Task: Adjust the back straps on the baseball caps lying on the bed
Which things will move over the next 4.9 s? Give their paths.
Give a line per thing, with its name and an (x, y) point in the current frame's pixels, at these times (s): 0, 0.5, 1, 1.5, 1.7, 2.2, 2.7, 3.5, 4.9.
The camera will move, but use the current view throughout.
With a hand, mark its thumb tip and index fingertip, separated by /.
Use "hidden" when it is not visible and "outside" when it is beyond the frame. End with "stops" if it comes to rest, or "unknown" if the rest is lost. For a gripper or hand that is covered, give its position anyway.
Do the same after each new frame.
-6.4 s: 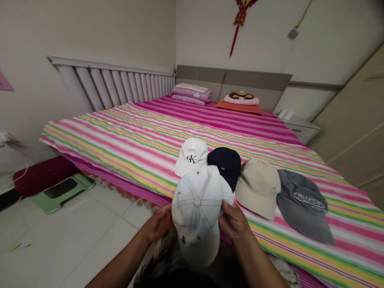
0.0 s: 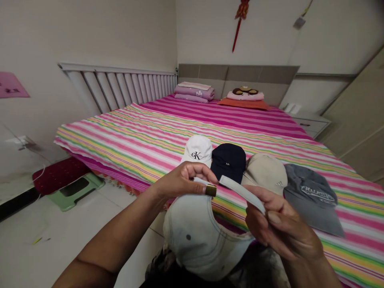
light blue baseball cap: (201, 236) (199, 235) (198, 228) (200, 231) (199, 232) (201, 239) (199, 242) stops
left hand: (212, 190)/(215, 184) (220, 199)/(222, 192) (210, 179)/(214, 179) (213, 178)/(215, 177) (213, 181)/(216, 179) (218, 196)/(220, 184) (218, 198)/(220, 189) (217, 202)/(219, 189) (210, 191)/(206, 191)
right hand: (267, 213)/(240, 187) (220, 194)/(221, 199) (236, 187)/(229, 198) (228, 194)/(226, 209) (225, 194)/(224, 209) (223, 195)/(225, 208) (226, 200)/(224, 206) (223, 197)/(223, 208) (213, 200)/(211, 192)

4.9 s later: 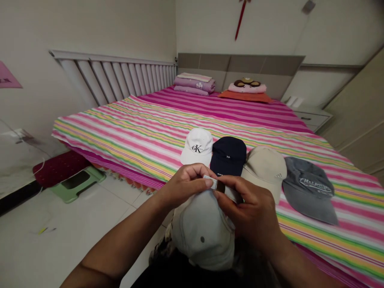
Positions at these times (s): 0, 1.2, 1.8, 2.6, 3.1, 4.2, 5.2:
left hand: (213, 181)/(209, 182) (211, 190)/(205, 193) (211, 191)/(208, 194) (213, 196)/(209, 189) (213, 197)/(210, 189) (212, 194)/(210, 186) (208, 186)/(199, 189)
right hand: (216, 190)/(213, 183) (220, 194)/(222, 203) (214, 193)/(217, 199) (214, 188)/(218, 196) (215, 189)/(217, 196) (216, 186)/(217, 193) (213, 185)/(217, 192)

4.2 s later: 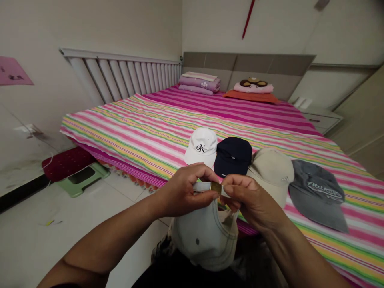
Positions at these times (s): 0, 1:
left hand: (219, 195)/(216, 187) (215, 187)/(205, 189)

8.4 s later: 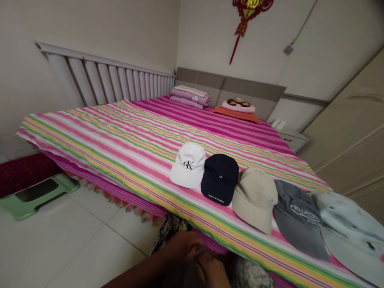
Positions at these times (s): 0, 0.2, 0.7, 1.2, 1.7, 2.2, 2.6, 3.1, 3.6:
white CK baseball cap: (188, 164) (188, 164) (188, 164) (188, 164) (188, 164) (188, 164) (189, 163) (200, 179) (214, 255)
left hand: (194, 250)/(201, 249) (192, 233)/(196, 229) (197, 245)/(190, 258) (209, 256)/(204, 265) (211, 207)/(219, 183) (214, 209)/(214, 211) (180, 178)/(178, 176) (181, 212)/(183, 200) (185, 225)/(197, 216)
right hand: (199, 262)/(194, 265) (217, 247)/(211, 250) (217, 256)/(220, 268) (210, 262)/(213, 273) (291, 250)/(338, 241) (253, 239)/(246, 232) (210, 245)/(208, 250) (238, 196)/(218, 192) (239, 210)/(236, 207)

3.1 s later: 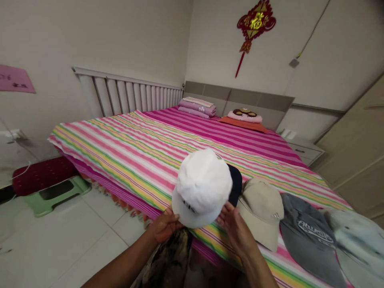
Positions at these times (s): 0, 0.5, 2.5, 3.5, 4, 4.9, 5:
white CK baseball cap: (202, 187) (210, 261) (193, 252) (168, 169) stops
navy baseball cap: (236, 182) (236, 182) (236, 182) (223, 187) (204, 196) (195, 270) (195, 272)
left hand: (182, 218)/(185, 206) (184, 229)/(196, 222) (162, 250)/(175, 245) (156, 162)/(154, 158) (183, 178)/(190, 179) (198, 229)/(199, 227) (203, 229)/(199, 228)
right hand: (237, 206)/(219, 201) (236, 219)/(235, 217) (213, 196)/(211, 200) (224, 209)/(229, 213) (220, 231)/(219, 226) (214, 228)/(214, 234) (212, 229)/(214, 235)

